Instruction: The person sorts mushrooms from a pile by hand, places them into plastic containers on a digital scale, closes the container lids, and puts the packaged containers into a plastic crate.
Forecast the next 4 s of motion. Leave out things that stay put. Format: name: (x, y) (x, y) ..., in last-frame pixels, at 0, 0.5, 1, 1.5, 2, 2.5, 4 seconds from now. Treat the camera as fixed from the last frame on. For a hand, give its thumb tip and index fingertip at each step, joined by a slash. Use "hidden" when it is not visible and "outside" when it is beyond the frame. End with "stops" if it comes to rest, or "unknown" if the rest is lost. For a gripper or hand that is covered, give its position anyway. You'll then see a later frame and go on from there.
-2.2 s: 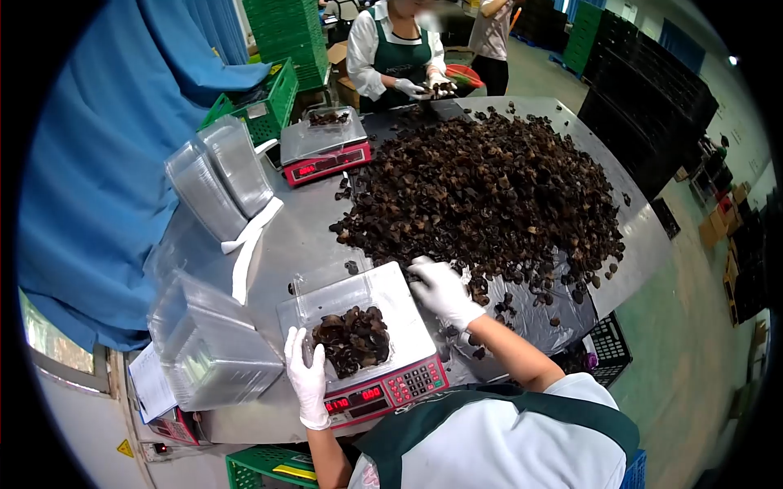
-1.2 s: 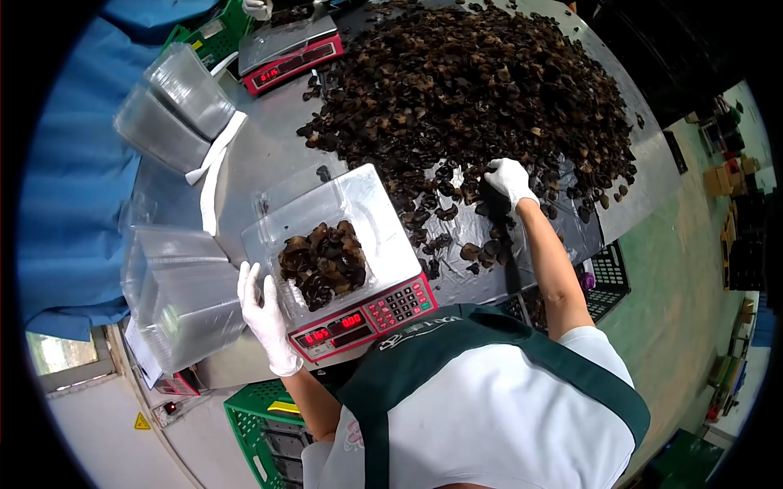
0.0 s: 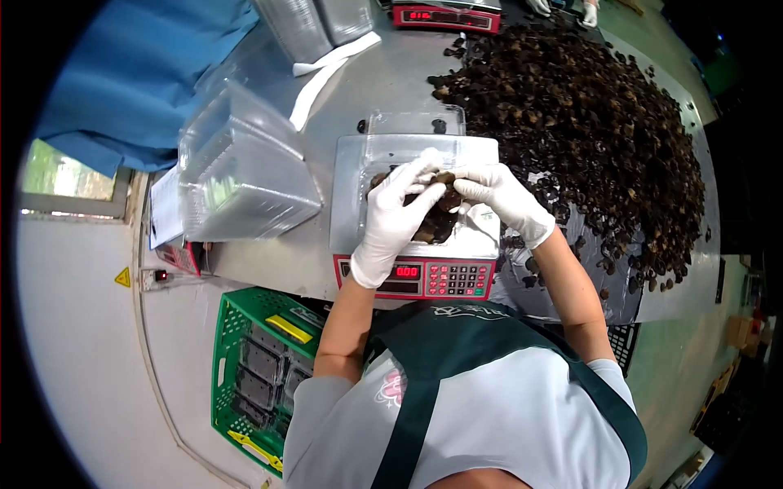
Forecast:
dark mushroom piece: hidden hidden hidden (557, 262) (577, 264) (535, 210) hidden
left hand: (437, 191)/(432, 156) (415, 201)/(416, 184) (356, 177)/(354, 165) (332, 183)/(329, 172) (336, 186)/(338, 176) (344, 185)/(343, 175) (359, 231)/(350, 203)
right hand: (455, 183)/(441, 178) (462, 195)/(456, 189) (630, 290)/(627, 293) (558, 268)/(569, 253) (587, 259)/(582, 252) (545, 202)/(526, 182) (482, 226)/(481, 210)

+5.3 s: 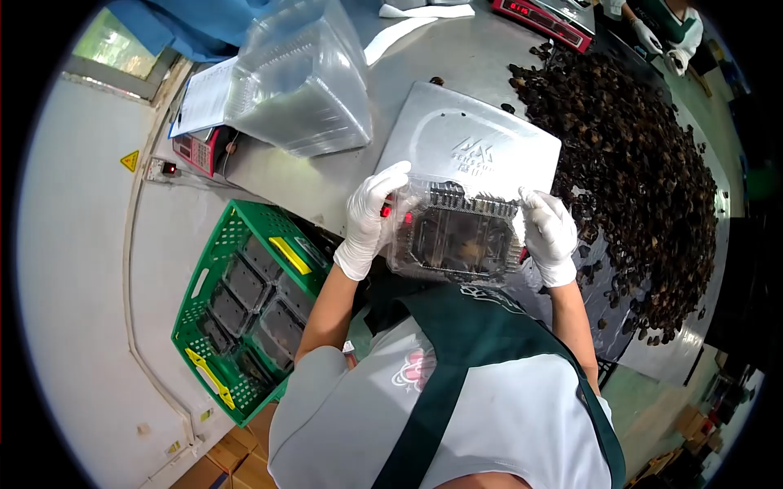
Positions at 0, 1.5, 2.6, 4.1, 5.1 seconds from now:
clear plastic clamshell container: (458, 235) (235, 297) hidden hidden hidden
clear plastic clamshell container: hidden hidden (405, 68) (484, 161) (484, 161)
left hand: (417, 199)/(400, 178) (227, 284)/(217, 284) (389, 139)/(401, 131) (600, 265)/(604, 258) (573, 258)/(584, 228)
right hand: (529, 208)/(529, 209) (421, 309)/(418, 303) (504, 339)/(503, 332) (614, 280)/(619, 275) (574, 285)/(578, 269)

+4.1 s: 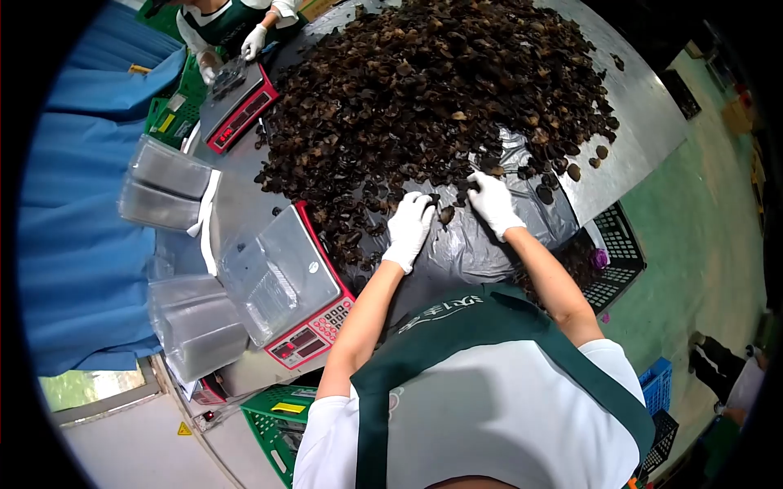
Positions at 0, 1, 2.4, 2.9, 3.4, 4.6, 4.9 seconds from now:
left hand: (432, 209)/(428, 200) (407, 235)/(381, 211) (410, 194)/(405, 184) (422, 163)/(402, 128) (410, 240)/(401, 215) (418, 207)/(417, 200) (381, 230)/(376, 226)
right hand: (471, 190)/(471, 179) (435, 247)/(421, 235) (442, 219)/(427, 193) (451, 123)/(454, 93) (479, 222)/(481, 209) (519, 216)/(516, 206) (449, 268)/(444, 252)

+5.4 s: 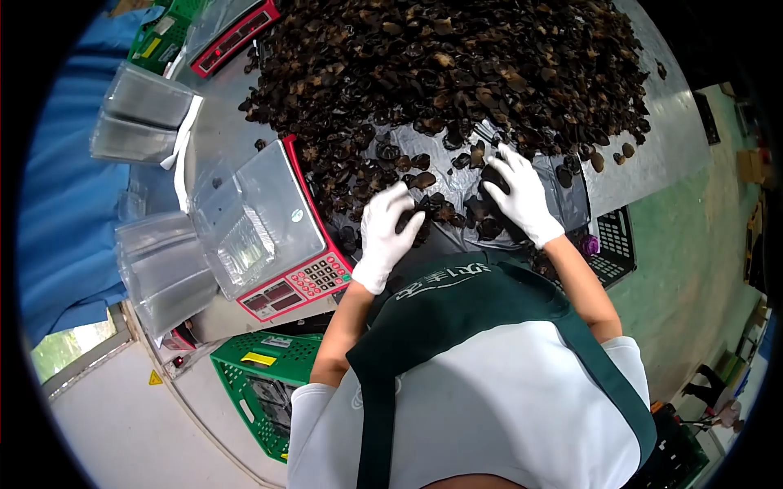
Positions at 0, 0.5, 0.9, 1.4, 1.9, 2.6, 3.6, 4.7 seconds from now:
handful of dark mushrooms: hidden (487, 221) (487, 219) (441, 191) (442, 189) (230, 250) stops
handful of dark mushrooms: hidden hidden hidden hidden hidden hidden (444, 221) (437, 183)
left hand: (425, 220)/(414, 211) (410, 255)/(404, 233) (420, 263)/(407, 208) (447, 217)/(431, 159) (446, 208)/(444, 179) (240, 251)/(224, 240) (435, 254)/(432, 211) (447, 215)/(440, 162)
right hand: (488, 184)/(491, 161) (515, 234)/(520, 189) (503, 251)/(503, 197) (433, 208)/(439, 173) (455, 177)/(455, 156) (554, 197)/(549, 181) (467, 248)/(451, 209) (443, 190)/(447, 153)

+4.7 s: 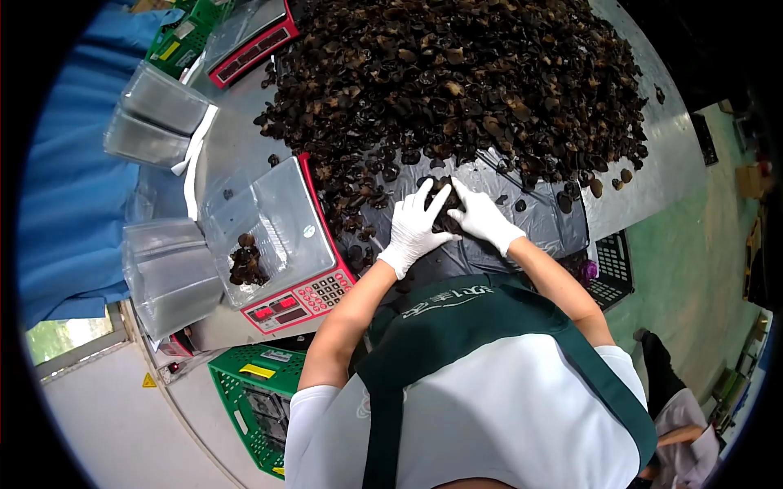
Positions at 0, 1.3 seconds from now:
handful of dark mushrooms: (444, 207) (249, 249)
left hand: (452, 237)/(449, 187) (260, 249)/(241, 239)
right hand: (449, 213)/(454, 178) (434, 166)/(443, 151)

